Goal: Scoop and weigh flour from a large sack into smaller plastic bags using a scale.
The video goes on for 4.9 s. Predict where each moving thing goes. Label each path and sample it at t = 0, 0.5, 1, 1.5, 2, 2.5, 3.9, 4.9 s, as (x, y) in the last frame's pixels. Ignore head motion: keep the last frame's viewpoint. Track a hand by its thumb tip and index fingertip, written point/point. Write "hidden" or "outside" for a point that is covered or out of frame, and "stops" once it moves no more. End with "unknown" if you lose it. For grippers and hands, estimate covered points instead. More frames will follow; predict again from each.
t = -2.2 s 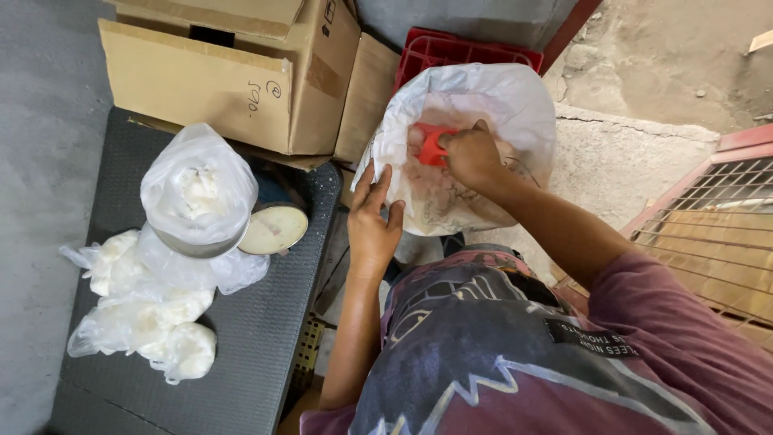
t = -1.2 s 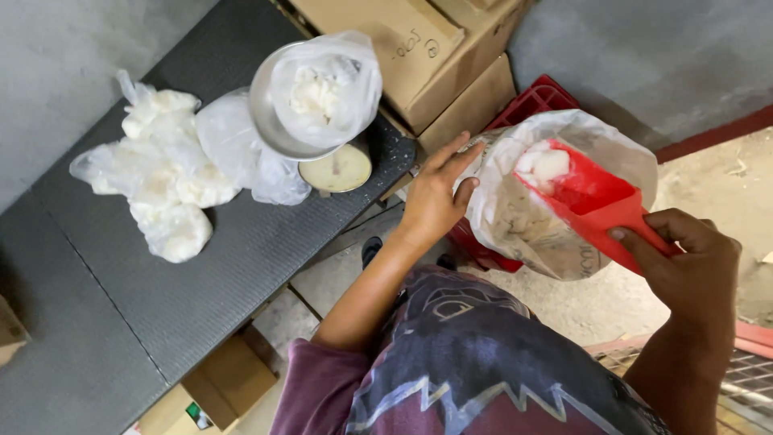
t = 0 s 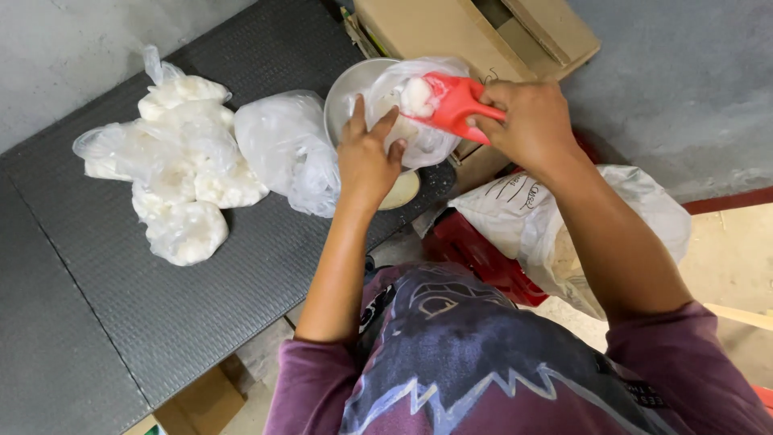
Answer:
red plastic scoop: (454, 105) (430, 87) (427, 87) (503, 124) (619, 172) (671, 240) (588, 232) (587, 214)
open clear plastic bag of flour: (408, 111) (412, 111) (415, 106) (416, 87) stops
left hand: (399, 142)/(393, 106) (392, 142)/(391, 96) (386, 141)/(384, 91) (403, 135)/(396, 84) (513, 162)/(528, 113) (581, 203)/(596, 169) (577, 226)/(593, 183) (572, 224)/(592, 184)
right hand: (475, 123)/(484, 105) (436, 121)/(443, 120) (442, 100)/(443, 98) (532, 149)/(543, 149) (641, 204)/(650, 208) (692, 273)/(698, 277) (592, 250)/(594, 245) (589, 232)/(594, 229)

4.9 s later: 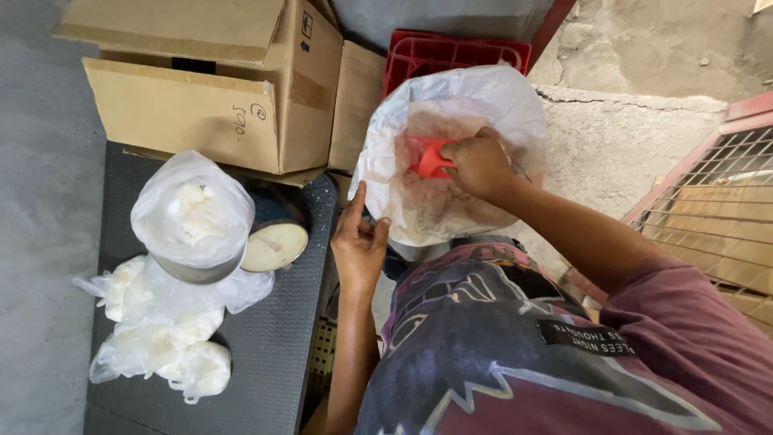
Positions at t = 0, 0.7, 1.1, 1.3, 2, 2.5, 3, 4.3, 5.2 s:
red plastic scoop: (432, 157) (415, 131) (413, 151) (412, 145) (463, 183) (335, 211) (193, 264) (123, 278) (355, 180)
open clear plastic bag of flour: (193, 210) (193, 210) (193, 210) (193, 210) (193, 210) (193, 210) (193, 210) (190, 235) (173, 215)
left hand: (384, 221)/(361, 183) (386, 220)/(360, 182) (383, 220)/(358, 183) (382, 219)/(358, 182) (375, 219)/(348, 186) (270, 266)/(235, 247) (166, 311)/(118, 307) (153, 301)/(107, 290) (270, 247)/(241, 228)
right hand: (448, 170)/(449, 164) (427, 140)/(424, 137) (426, 160)/(423, 158) (425, 152)/(423, 152) (500, 202)/(511, 189) (379, 223)/(384, 209) (226, 266)/(230, 253) (157, 280)/(147, 274) (402, 193)/(413, 190)

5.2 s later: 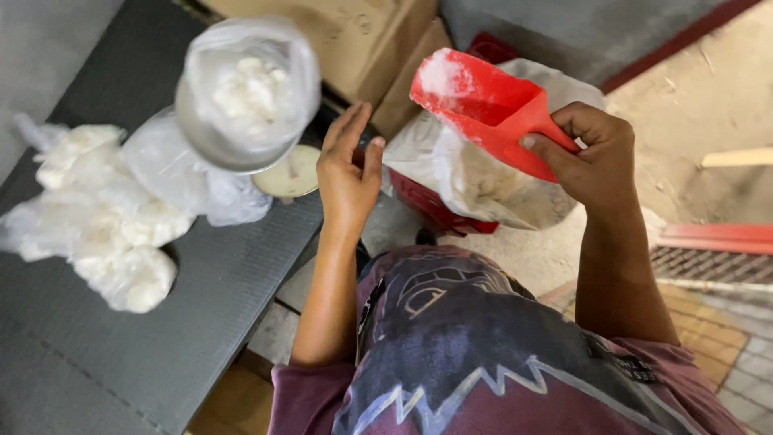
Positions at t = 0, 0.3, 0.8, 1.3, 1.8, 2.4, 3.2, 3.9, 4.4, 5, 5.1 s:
red plastic scoop: (489, 111) (556, 145) (555, 151) (506, 143) (516, 150) (559, 166) (418, 145) (271, 118) (208, 91) (213, 82) (213, 83)
large white flour sack: (501, 157) (501, 157) (508, 135) (495, 152) stops
open clear plastic bag of flour: (251, 87) (251, 87) (251, 87) (251, 87) (251, 87) (251, 87) (251, 87) (242, 104) (274, 93) stops
left hand: (375, 141)/(365, 107) (455, 147)/(423, 114) (483, 132)/(466, 139) (449, 165)/(432, 170) (463, 167)/(448, 154) (445, 153)/(426, 131) (307, 164)/(287, 138) (198, 154)/(171, 127) (214, 141)/(199, 112) (207, 146)/(188, 107) (209, 148)/(190, 108)
right hand: (530, 139)/(544, 139) (574, 168)/(593, 163) (565, 170)/(577, 165) (516, 160)/(519, 155) (532, 170)/(538, 156) (597, 189)/(609, 184) (460, 165)/(474, 160) (303, 130)/(320, 113) (239, 99)/(241, 96) (246, 92)/(244, 93) (250, 92)/(246, 90)

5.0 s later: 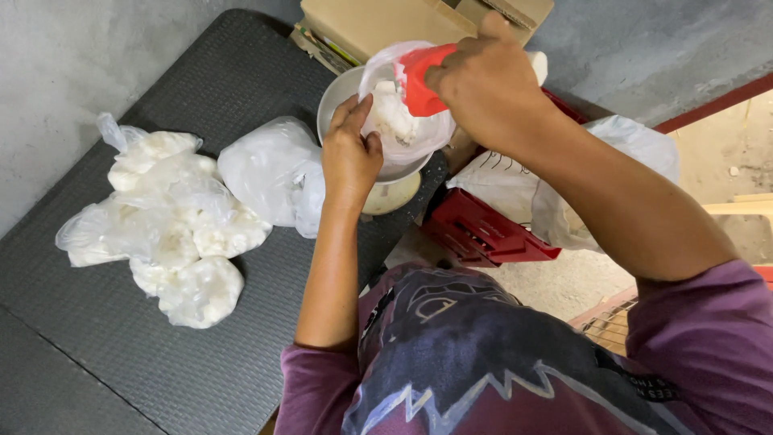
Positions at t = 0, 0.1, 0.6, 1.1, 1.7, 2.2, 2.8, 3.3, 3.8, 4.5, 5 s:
red plastic scoop: (425, 77) (428, 78) (453, 112) (540, 154) (656, 175) (650, 199) (601, 153) (584, 182) (578, 190) (665, 210) (647, 183)
open clear plastic bag of flour: (405, 105) (405, 102) (405, 96) (392, 79) stops
left hand: (368, 135)/(369, 96) (369, 137)/(369, 97) (378, 147)/(362, 111) (467, 179)/(456, 142) (579, 194)/(576, 165) (593, 199)/(601, 170) (588, 203)/(595, 168) (586, 204)/(596, 168) (589, 204)/(597, 171) (592, 197)/(600, 164) (561, 190)/(564, 155)
right hand: (455, 92)/(451, 92) (461, 92)/(458, 90) (480, 140)/(503, 129) (575, 177)/(588, 175) (692, 202)/(703, 203) (670, 217)/(683, 210) (600, 177)/(599, 175) (595, 201)/(597, 193) (588, 205)/(595, 195) (699, 237)/(709, 229) (687, 207)/(696, 201)

